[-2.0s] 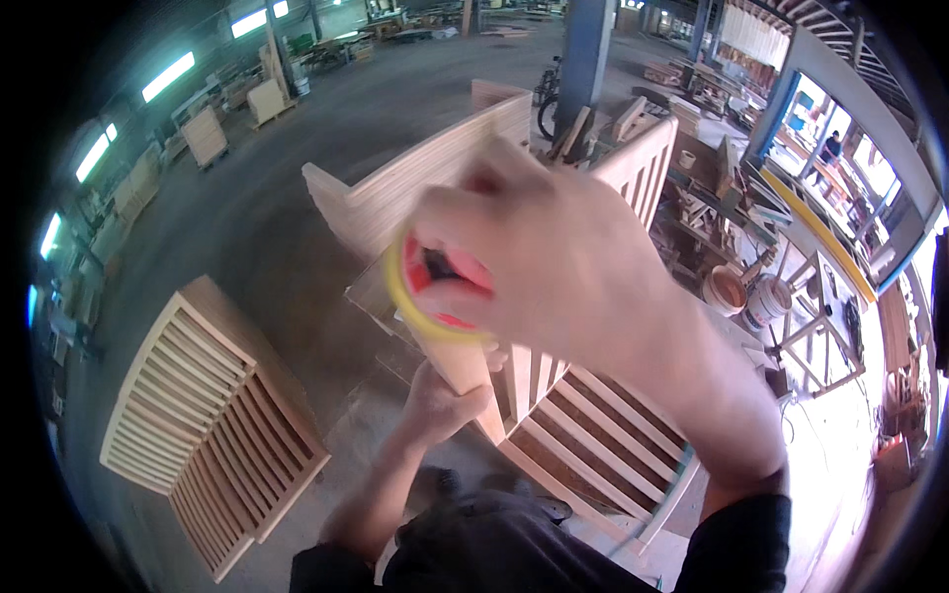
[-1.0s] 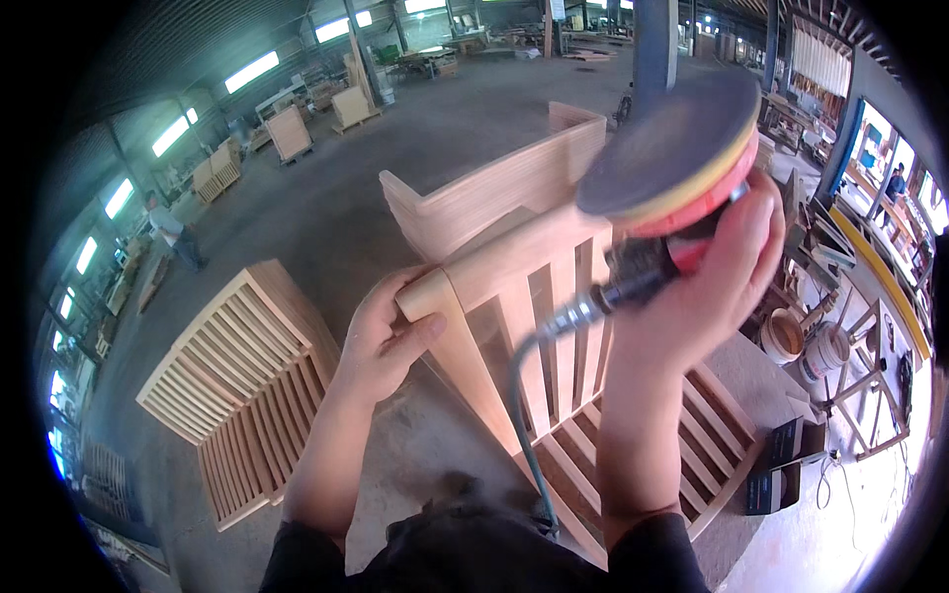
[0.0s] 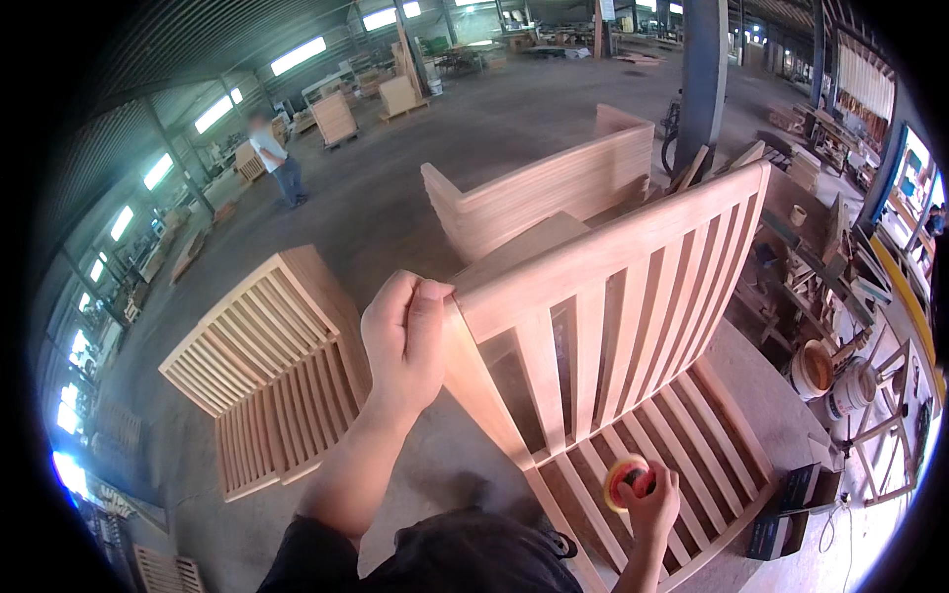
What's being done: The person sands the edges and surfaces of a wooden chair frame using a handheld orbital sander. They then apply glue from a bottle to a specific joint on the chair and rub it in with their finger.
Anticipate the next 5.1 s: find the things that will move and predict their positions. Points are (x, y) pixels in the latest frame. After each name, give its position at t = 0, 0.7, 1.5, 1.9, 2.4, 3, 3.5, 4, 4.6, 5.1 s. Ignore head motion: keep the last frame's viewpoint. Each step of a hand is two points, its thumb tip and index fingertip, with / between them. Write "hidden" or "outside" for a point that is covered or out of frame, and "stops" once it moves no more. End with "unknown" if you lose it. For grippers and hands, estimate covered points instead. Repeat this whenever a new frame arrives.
red and yellow orbital sander: (630, 483) (638, 512) (638, 507) (641, 513) (642, 515) (642, 515) (642, 515) (642, 515) (642, 515) hidden
white plastic glue bottle: hidden hidden hidden hidden (485, 318) (494, 308) (351, 235) hidden hidden hidden
left hand: (432, 285)/(441, 298) (422, 290)/(426, 313) (397, 256)/(380, 220) (425, 297)/(441, 292) (486, 330)/(476, 316) (504, 312)/(504, 307) (334, 235)/(362, 204) unknown
right hand: (625, 490)/(651, 468) (630, 516)/(654, 500) (624, 516)/(652, 501) (632, 525)/(666, 506) (589, 548)/(628, 543) outside outside outside outside outside

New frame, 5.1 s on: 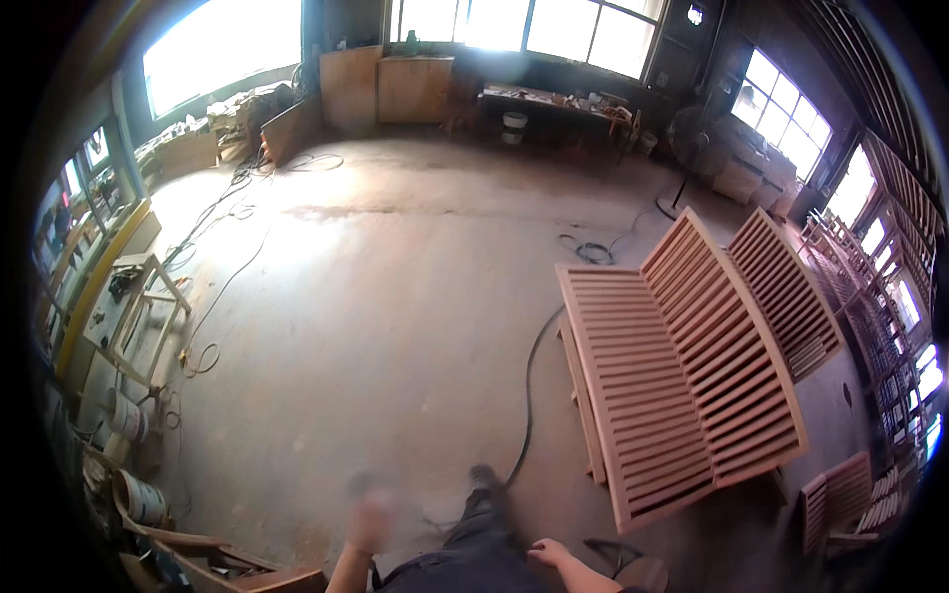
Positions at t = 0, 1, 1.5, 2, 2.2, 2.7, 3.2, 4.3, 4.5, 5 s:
white plastic glue bottle: (374, 489) (503, 210) (519, 166) (524, 137) (528, 121) (505, 110) (470, 82) (446, 62) stops
thin-bladed hand saw: hidden hidden hidden hidden hidden hidden hidden (453, 75) (459, 73) (477, 61)
left hand: (398, 514)/(399, 500) (510, 213)/(508, 211) (527, 169)/(523, 170) (530, 136)/(530, 139) (533, 120)/(532, 122) (510, 110)/(509, 111) (473, 82)/(472, 83) (449, 61)/(447, 65) stops
right hand: (527, 555)/(532, 552) (567, 344)/(568, 357) (559, 261)/(563, 270) (565, 200)/(568, 205) (563, 201)/(565, 207) (554, 146)/(556, 148) (512, 113)/(512, 115) (452, 73)/(452, 76) (457, 73)/(459, 74) (474, 65)/(476, 65)

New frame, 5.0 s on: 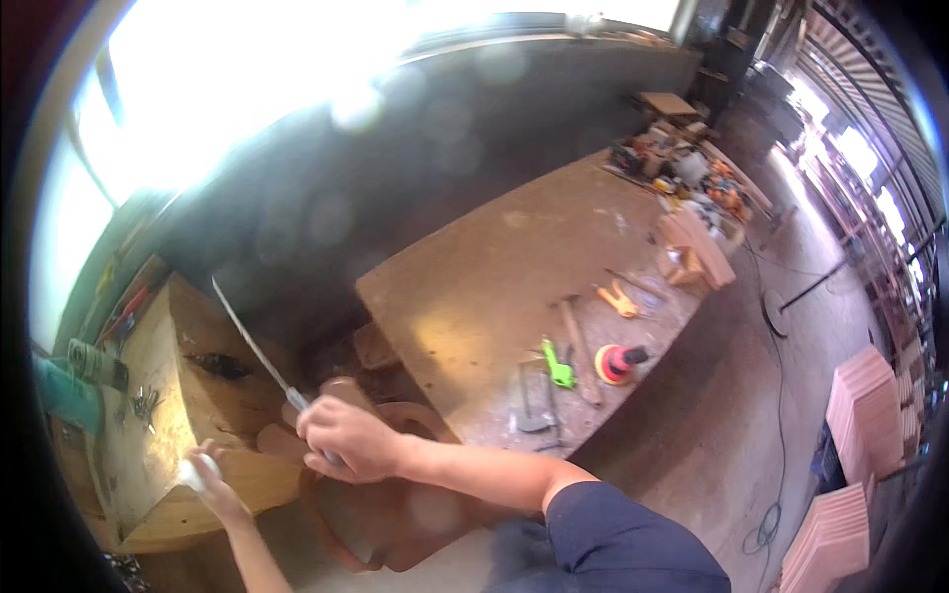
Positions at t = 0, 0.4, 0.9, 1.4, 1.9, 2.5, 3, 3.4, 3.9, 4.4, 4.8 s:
white plastic glue bottle: (196, 473) (466, 528) outside (714, 559) (786, 527) (807, 575) outside hidden hidden hidden hidden
thin-bladed hand saw: (279, 378) (449, 508) (577, 580) (724, 549) (786, 543) (809, 579) outside hidden hidden hidden hidden
small open wooden box: (681, 265) (681, 265) (681, 265) (679, 278) (680, 403) outside outside outside hidden hidden hidden
left hand: (194, 452)/(206, 444) (471, 516)/(476, 507) (559, 576)/(548, 575) (706, 551)/(696, 550) (783, 529)/(777, 530) (803, 580)/(799, 580) outside unknown
right hand: (314, 458)/(325, 447) (546, 566)/(529, 551) (681, 310)/(691, 285) (682, 298)/(682, 292) (694, 400)/(686, 391) outside outside outside unknown

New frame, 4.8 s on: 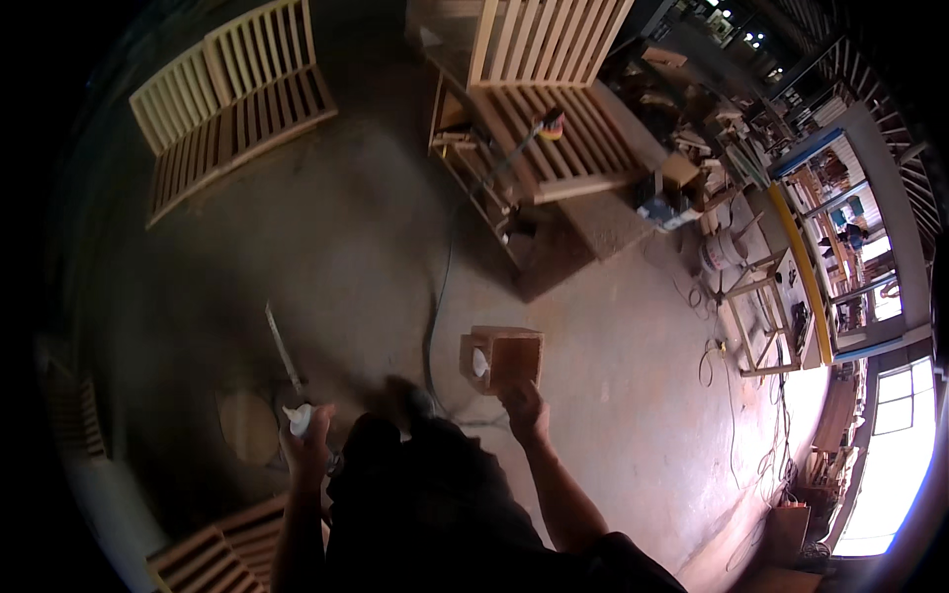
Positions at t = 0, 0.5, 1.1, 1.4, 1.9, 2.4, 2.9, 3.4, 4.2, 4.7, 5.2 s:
white plastic glue bottle: (300, 420) (299, 184) (346, 83) (356, 64) (377, 38) (412, 19) (470, 39) (476, 24) outside stops
thin-bladed hand saw: (292, 372) (310, 156) (355, 66) (364, 51) (385, 32) (428, 7) (456, 37) (462, 45) hidden hidden hidden
small open wooden box: (504, 360) (444, 157) (435, 44) (446, 36) (461, 31) (468, 40) (469, 27) (469, 27) (469, 27) hidden hidden
left hand: (323, 412)/(330, 414) (316, 184)/(321, 190) (357, 80)/(363, 88) (365, 62)/(370, 69) (385, 40)/(389, 43) (416, 20)/(419, 26) (475, 40)/(471, 46) (480, 25)/(480, 31) outside stops
right hand: (503, 398)/(509, 387) (451, 241)/(456, 233) (427, 119)/(431, 115) (437, 94)/(441, 96) (461, 84)/(464, 90) (459, 92)/(458, 96) (460, 82)/(459, 84) (466, 63)/(467, 64) outside stops

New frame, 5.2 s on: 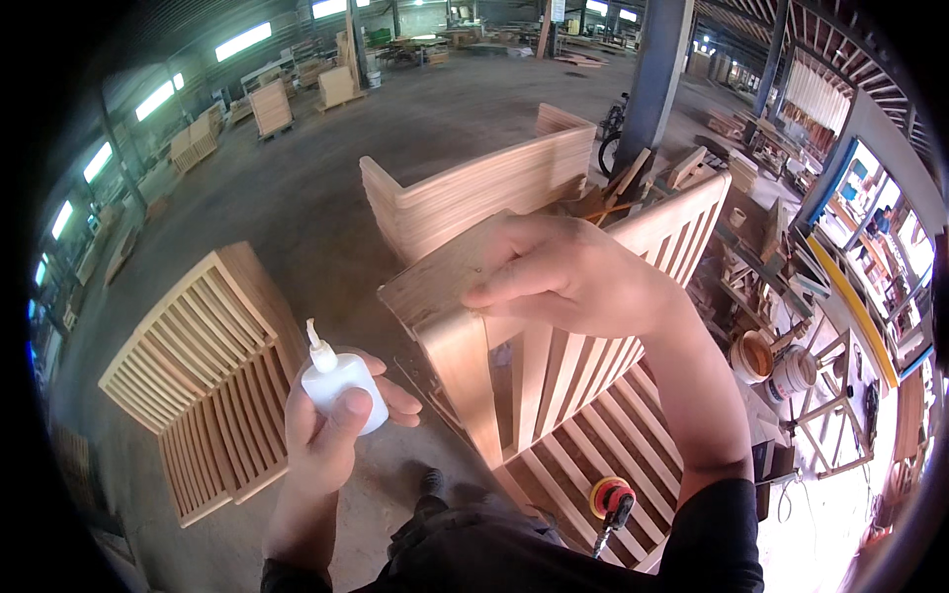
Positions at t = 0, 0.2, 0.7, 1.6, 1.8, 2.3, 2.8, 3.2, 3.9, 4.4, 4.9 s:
white plastic glue bottle: (342, 391) (330, 381) (341, 353) (351, 336) (348, 335) (364, 313) (371, 295) (376, 290) (386, 273) (392, 265) (394, 252)
left hand: (358, 393)/(375, 367) (341, 382)/(357, 350) (344, 341)/(355, 307) (364, 327)/(364, 309) (357, 322)/(351, 302) (380, 318)/(370, 294) (391, 297)/(383, 259) (393, 294)/(388, 255) (403, 278)/(403, 238) (415, 268)/(409, 228) (419, 262)/(407, 219)
right hand: (495, 312)/(483, 303) (497, 304)/(484, 295) (484, 299)/(482, 289) (477, 296)/(480, 287) (484, 280)/(489, 273) (559, 208)/(581, 239) stops

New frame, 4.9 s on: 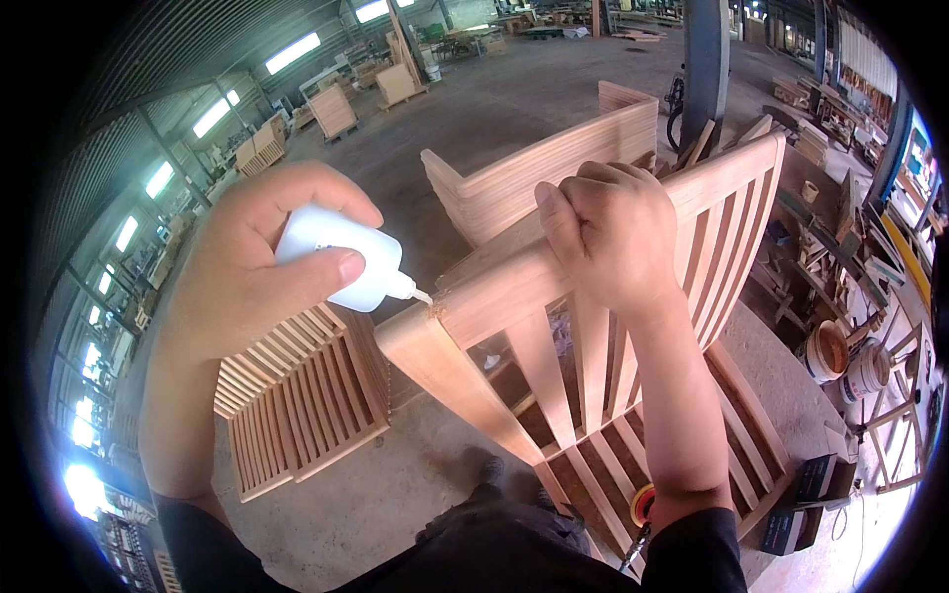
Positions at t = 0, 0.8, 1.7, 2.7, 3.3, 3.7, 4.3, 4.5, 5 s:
white plastic glue bottle: (341, 258) (350, 248) (361, 252) (362, 252) (362, 253) (356, 250) (411, 292) (445, 324) (509, 321)
left hand: (358, 266)/(359, 224) (358, 261)/(369, 221) (374, 267)/(387, 223) (374, 269)/(391, 227) (373, 268)/(392, 229) (359, 255)/(370, 209) (409, 301)/(412, 279) (452, 326)/(453, 315) (504, 316)/(500, 317)
right hand: (551, 190)/(581, 223) (549, 188)/(576, 219) (551, 190)/(583, 222) (553, 191)/(586, 225) (558, 191)/(591, 225) (568, 195)/(598, 225) (615, 193)/(621, 225) (632, 189)/(635, 227) (650, 179)/(649, 225)

